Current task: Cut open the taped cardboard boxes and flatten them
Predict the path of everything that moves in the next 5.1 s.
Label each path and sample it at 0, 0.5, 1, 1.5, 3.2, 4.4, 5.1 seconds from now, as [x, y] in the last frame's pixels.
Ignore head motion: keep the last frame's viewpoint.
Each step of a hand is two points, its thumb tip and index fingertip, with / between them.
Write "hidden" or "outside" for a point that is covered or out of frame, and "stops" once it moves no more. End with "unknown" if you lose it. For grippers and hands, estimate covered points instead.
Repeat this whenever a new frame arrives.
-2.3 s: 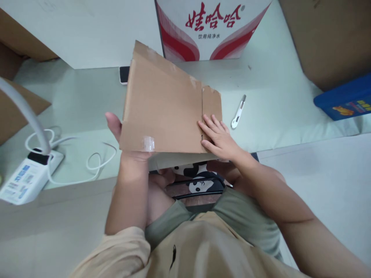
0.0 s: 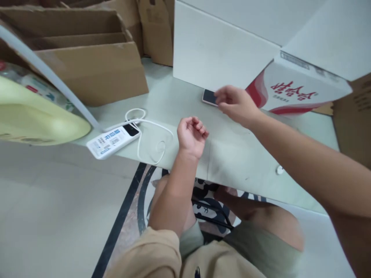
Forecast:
brown cardboard box taped near one end: [87, 63] [84, 65] [251, 81] [298, 143] [276, 124] [280, 143] [271, 162]
white utility knife: [280, 169] [280, 169] [280, 169] [280, 169] [280, 169] [280, 169] [288, 158]
left hand: [191, 116]/[195, 122] [184, 120]/[185, 126] [185, 117]/[189, 128] [257, 127]/[243, 117] [216, 118]/[217, 117] [250, 141]/[242, 122] [252, 142]/[252, 129]
right hand: [221, 109]/[213, 98] [139, 55]/[145, 58] [278, 124]/[279, 126] [301, 178]/[306, 174] [294, 172]/[278, 150] [281, 183]/[279, 166] [276, 165]/[275, 161]

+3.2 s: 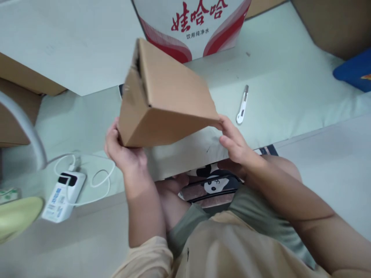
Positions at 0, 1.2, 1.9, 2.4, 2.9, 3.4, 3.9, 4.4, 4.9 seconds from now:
brown cardboard box taped near one end: [165, 97] [190, 112] [184, 145] [190, 151] [181, 157] [180, 158] [181, 158] [186, 156] [180, 158]
white utility knife: [242, 105] [242, 105] [246, 102] [239, 95] [224, 140] [222, 139] [218, 140] [224, 142] [244, 153]
left hand: [116, 128]/[122, 124] [160, 130]/[148, 111] [156, 134]/[152, 117] [171, 137]/[168, 120] [177, 139]/[174, 124] [177, 140]/[175, 126] stops
right hand: [219, 136]/[205, 115] [215, 154]/[203, 138] [234, 120]/[234, 113] [249, 111]/[245, 106] [217, 149]/[207, 136] [218, 148]/[204, 138] [215, 148]/[200, 138] [223, 151]/[209, 142] [243, 160]/[230, 147]

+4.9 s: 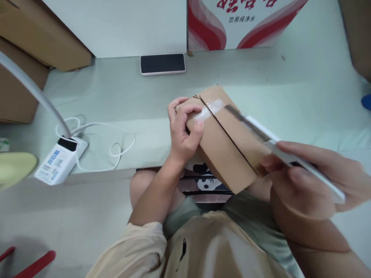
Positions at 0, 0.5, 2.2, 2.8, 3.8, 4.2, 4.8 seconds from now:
brown cardboard box taped near one end: [225, 141] [232, 136] [226, 95] [232, 90] [228, 125] [234, 109] [244, 82]
white utility knife: [284, 153] [305, 108] [257, 119] stops
left hand: [202, 125]/[200, 112] [197, 121]/[193, 107] [166, 111]/[175, 107] [186, 112]/[179, 107] [172, 109]/[167, 110] unknown
right hand: [287, 160]/[273, 143] [326, 127]/[309, 110] [244, 139]/[280, 98] [246, 129]/[268, 109] [304, 127]/[290, 117] [286, 109]/[285, 99] [276, 132]/[281, 88]

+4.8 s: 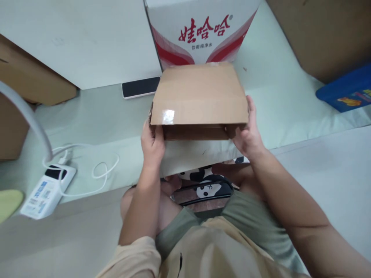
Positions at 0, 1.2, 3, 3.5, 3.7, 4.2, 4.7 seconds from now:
brown cardboard box taped near one end: [200, 100] [221, 122] [285, 5] [259, 30] stops
brown cardboard box taped in the middle: [37, 77] [37, 77] [37, 77] [37, 77] [37, 77] [0, 59] [5, 62]
left hand: [160, 123]/[159, 112] [178, 135]/[172, 131] [157, 122]/[162, 130] [132, 123]/[141, 134] [101, 129]/[113, 140] [68, 144]/[69, 153] [62, 151]/[66, 158]
right hand: [237, 136]/[240, 97] [254, 106]/[248, 111] [269, 55]/[280, 52] [220, 104]/[222, 90] [192, 107]/[186, 94] [21, 92]/outside outside

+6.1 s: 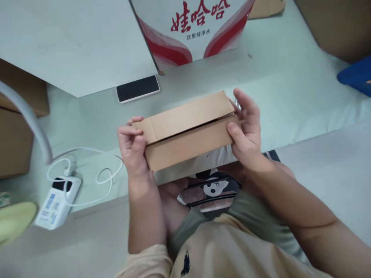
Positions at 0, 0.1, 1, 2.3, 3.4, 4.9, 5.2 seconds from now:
brown cardboard box taped in the middle: [188, 131] [187, 130] [183, 90] [194, 115] [185, 122] [196, 120] [189, 120]
white utility knife: [238, 103] [238, 103] [238, 103] [238, 103] [229, 115] [279, 145] [233, 149]
left hand: [140, 138]/[138, 137] [152, 138]/[139, 138] [146, 126]/[146, 125] [174, 129]/[181, 128] [174, 154]/[184, 132] [193, 154]/[197, 130] [193, 155]/[197, 132]
right hand: [230, 129]/[230, 104] [230, 128]/[218, 115] [219, 137]/[230, 97] [227, 146]/[213, 120] [233, 125]/[231, 107] [281, 156]/[254, 129] [218, 144]/[203, 133]

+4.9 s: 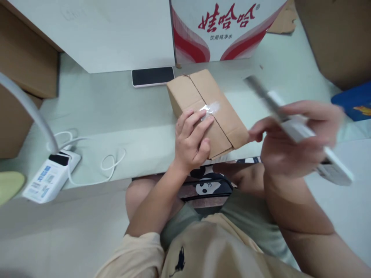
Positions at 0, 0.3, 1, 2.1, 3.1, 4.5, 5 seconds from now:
brown cardboard box taped in the middle: [209, 114] [201, 113] [201, 112] [207, 112] [201, 98] [193, 123] hidden
white utility knife: [299, 130] [248, 136] [240, 131] [263, 113] [275, 107] [275, 107] hidden
left hand: [207, 141]/[213, 119] [207, 141]/[215, 120] [208, 141]/[213, 121] [201, 139]/[209, 121] [164, 115]/[169, 110] unknown
right hand: [304, 133]/[278, 115] [239, 129]/[222, 121] [227, 121]/[215, 117] [243, 117]/[254, 96] [235, 125]/[228, 112] [280, 102]/[254, 112] unknown

